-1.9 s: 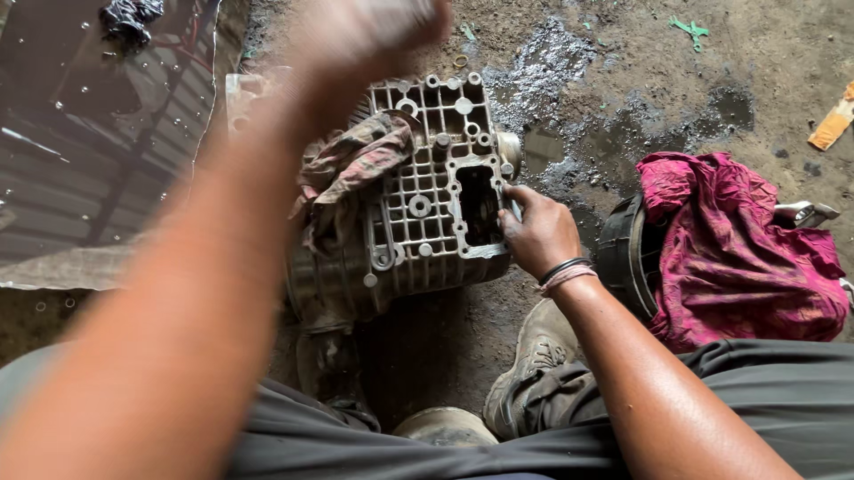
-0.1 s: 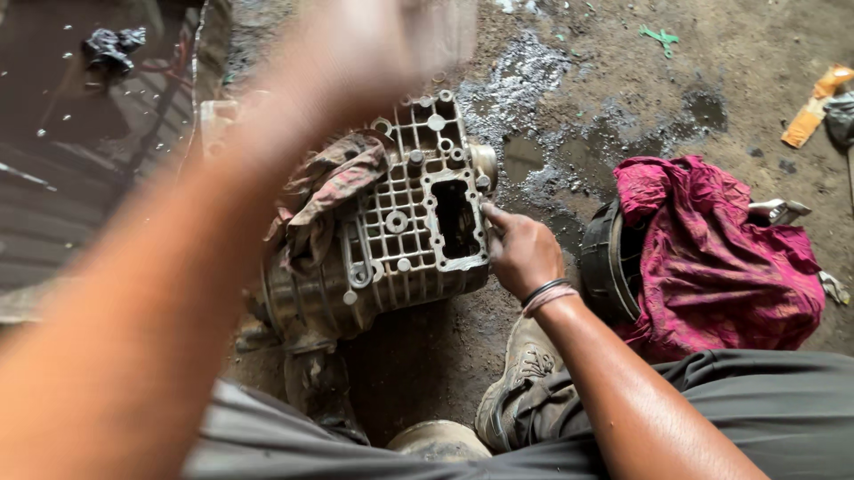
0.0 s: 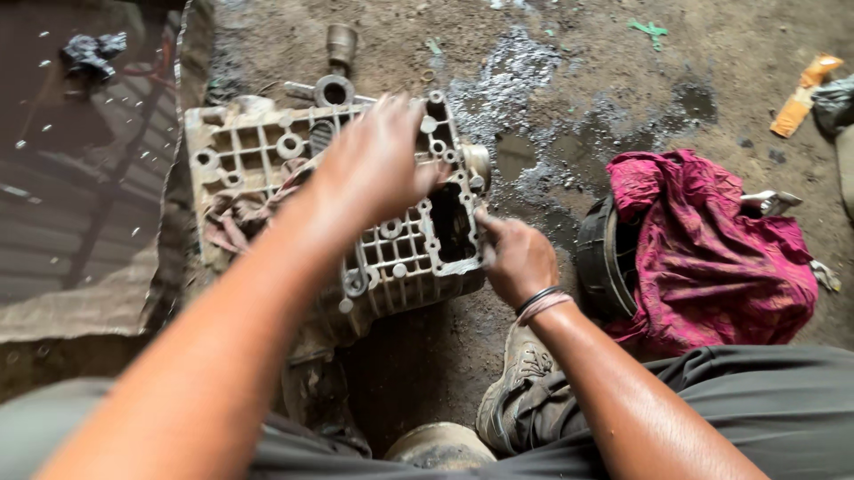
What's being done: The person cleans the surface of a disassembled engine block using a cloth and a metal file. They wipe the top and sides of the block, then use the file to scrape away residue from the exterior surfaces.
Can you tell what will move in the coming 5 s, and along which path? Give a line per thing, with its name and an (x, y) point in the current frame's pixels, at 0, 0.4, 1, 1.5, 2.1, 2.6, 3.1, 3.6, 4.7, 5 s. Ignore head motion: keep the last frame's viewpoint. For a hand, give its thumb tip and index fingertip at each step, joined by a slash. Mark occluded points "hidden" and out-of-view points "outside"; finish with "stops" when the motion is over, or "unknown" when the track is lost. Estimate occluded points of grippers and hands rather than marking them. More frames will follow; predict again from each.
small flat metal file: (482, 219) (479, 202) (463, 191) (477, 193) (473, 182) (450, 173) (470, 172) (433, 172) (421, 171) (419, 169)
left hand: (439, 169)/(412, 101) (423, 232)/(396, 147) (425, 233)/(396, 149) (424, 245)/(392, 153) (427, 243)/(392, 153) (426, 241)/(395, 154) (422, 239)/(395, 156) (409, 246)/(382, 157) (418, 239)/(387, 158) (418, 244)/(386, 158)
right hand: (489, 240)/(476, 214) (490, 224)/(479, 209) (469, 210)/(456, 199) (482, 194)/(483, 198) (493, 183)/(488, 197) (460, 183)/(463, 189) (460, 184)/(489, 180) (449, 164)/(431, 175) (427, 180)/(447, 183) (424, 167)/(444, 185)

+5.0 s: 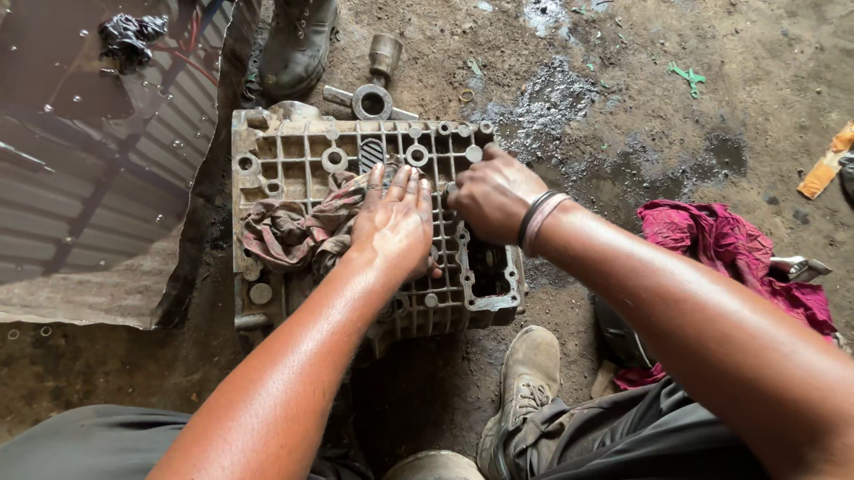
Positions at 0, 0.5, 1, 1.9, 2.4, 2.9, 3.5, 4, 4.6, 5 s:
small flat metal file: (454, 195) (470, 195) (476, 211) (470, 230) (474, 228) (476, 232) (475, 230) (468, 232) (466, 212) (484, 210)
left hand: (443, 272)/(420, 179) (441, 271)/(424, 178) (442, 276)/(424, 177) (438, 274)/(438, 179) stops
right hand: (459, 194)/(477, 214) (480, 201)/(492, 219) (490, 213)/(507, 218) (471, 230)/(484, 225) (472, 229)/(487, 228) (472, 235)/(485, 233) (474, 235)/(489, 237) (469, 234)/(485, 235) (463, 227)/(470, 217) (472, 221)/(500, 223)

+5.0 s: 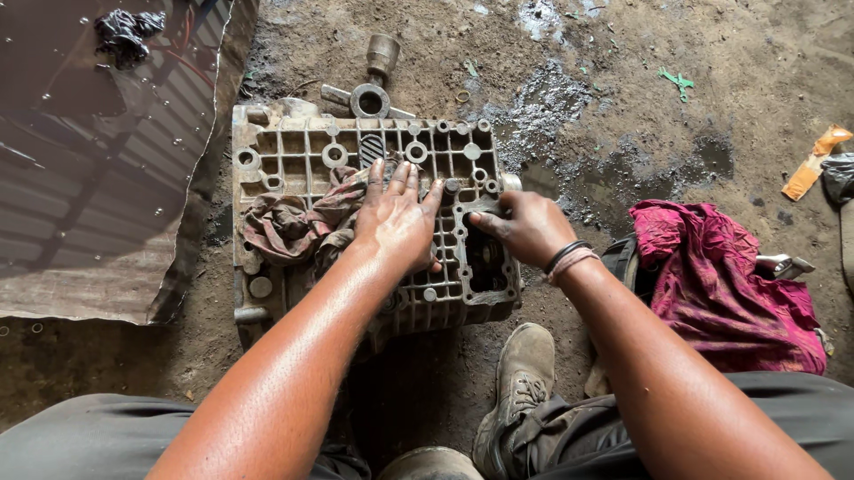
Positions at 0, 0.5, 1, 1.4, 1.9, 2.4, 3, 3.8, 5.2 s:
dirty pink and grey rag: (307, 224) (307, 224) (307, 224) (307, 224) (307, 224) (307, 224) (291, 222) (343, 168) (588, 305)
dark-handled wire brush: (372, 151) (372, 151) (372, 151) (372, 151) (372, 151) (372, 151) (372, 151) (372, 151) (379, 213)
small flat metal file: (483, 208) (474, 220) (479, 207) (465, 225) (478, 212) (473, 219) (482, 233) (508, 226) hidden
left hand: (436, 271)/(436, 176) (437, 270)/(434, 176) (439, 273)/(437, 175) (441, 268)/(438, 174) (438, 269)/(438, 175) (439, 271)/(437, 174) (391, 218)/(412, 170) (292, 98)/(303, 110) (406, 247)/(424, 238)
right hand: (471, 218)/(499, 221) (472, 227)/(484, 244) (476, 208)/(476, 224) (461, 237)/(469, 237) (474, 223)/(484, 223) (469, 228)/(476, 225) (489, 246)/(483, 250) (493, 248)/(507, 222) (591, 302)/(606, 302)

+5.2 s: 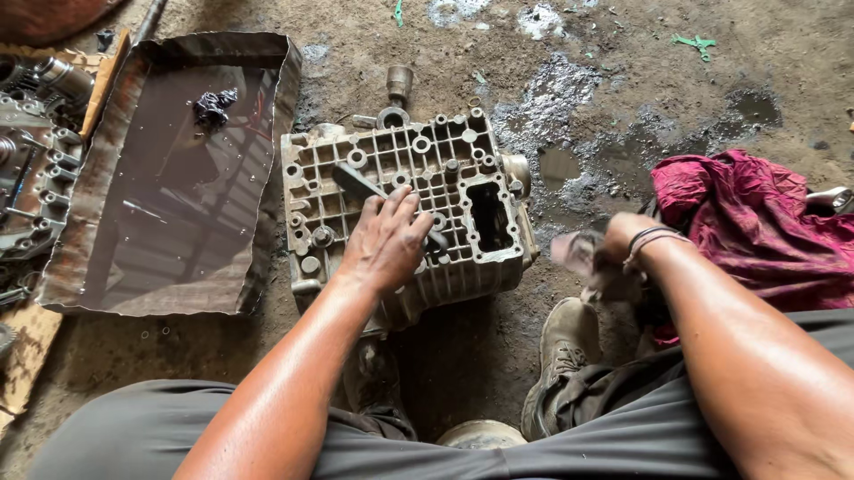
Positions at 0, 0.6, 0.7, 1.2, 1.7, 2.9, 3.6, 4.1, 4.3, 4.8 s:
dirty pink and grey rag: (595, 261) (526, 309) stops
dark-handled wire brush: (384, 204) (484, 152) (478, 154) (388, 112) (359, 88) (407, 334) (399, 342) (452, 332) (372, 358) (357, 355)
small flat metal file: hidden (552, 165) (538, 166) (465, 176) (379, 188) (293, 242) (283, 253) (289, 253) (293, 248) (302, 247)
left hand: (409, 226)/(423, 218) (509, 167)/(492, 133) (516, 177)/(515, 138) (396, 175)/(390, 169) (371, 211)/(392, 196) (304, 241)/(315, 259) (296, 257)/(300, 289) (300, 258)/(304, 284) (306, 250)/(307, 276) (313, 252)/(308, 276)
right hand: (600, 260)/(617, 259) (550, 172)/(546, 204) (538, 151)/(524, 195) (393, 149)/(391, 156) (369, 152)/(369, 135) (413, 344)/(416, 317) (386, 367)/(433, 353) (441, 355)/(479, 345) (372, 380)/(391, 377) (368, 361)/(384, 362)

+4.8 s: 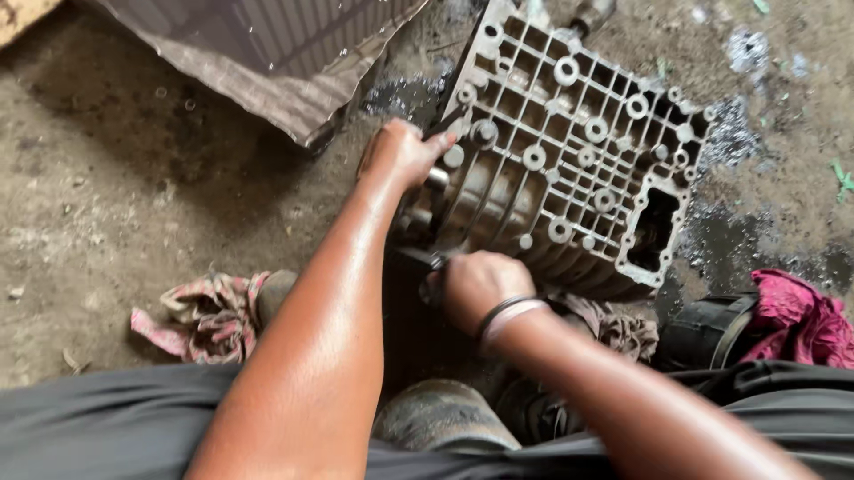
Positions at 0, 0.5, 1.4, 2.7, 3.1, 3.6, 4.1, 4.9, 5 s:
dark-handled wire brush: (420, 263) (445, 266) (424, 312) (441, 260) (440, 263) (435, 264) (440, 263) (463, 289) (474, 297)
small flat metal file: (443, 123) (440, 119) (437, 121) (441, 117) (440, 112) (438, 117) (424, 140) (428, 145) (428, 148)
left hand: (455, 136)/(420, 155) (450, 133)/(418, 157) (453, 132)/(418, 157) (453, 133)/(419, 159) (451, 133)/(419, 154) (455, 133)/(422, 152) (438, 157)/(414, 173) (448, 156)/(412, 175) (448, 155)/(411, 183)
right hand: (464, 280)/(473, 290) (479, 289)/(486, 300) (459, 323)/(467, 327) (474, 279)/(490, 290) (464, 270)/(475, 276) (466, 253)/(471, 255) (461, 266)/(468, 266) (473, 301)/(474, 298) (483, 311)/(484, 311)

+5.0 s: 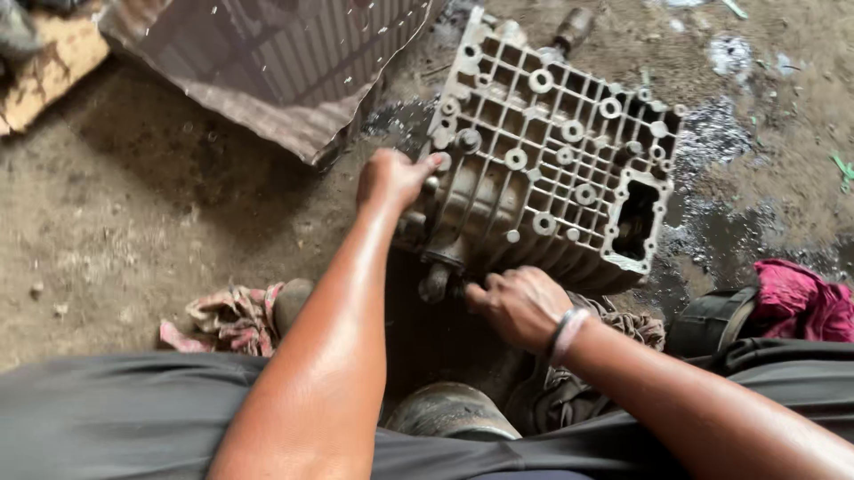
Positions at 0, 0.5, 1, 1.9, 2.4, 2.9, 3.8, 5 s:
dark-handled wire brush: (468, 288) (464, 288) (459, 287) (458, 281) (438, 264) (434, 270) (453, 279) hidden
left hand: (442, 158)/(409, 185) (434, 145)/(409, 181) stops
right hand: (477, 301)/(479, 302) (488, 315)/(490, 328) (475, 272)/(498, 290) (473, 272)/(488, 283) (461, 284)/(476, 293) (444, 267)/(454, 272) (456, 264)/(473, 274) (480, 320)/(488, 323)

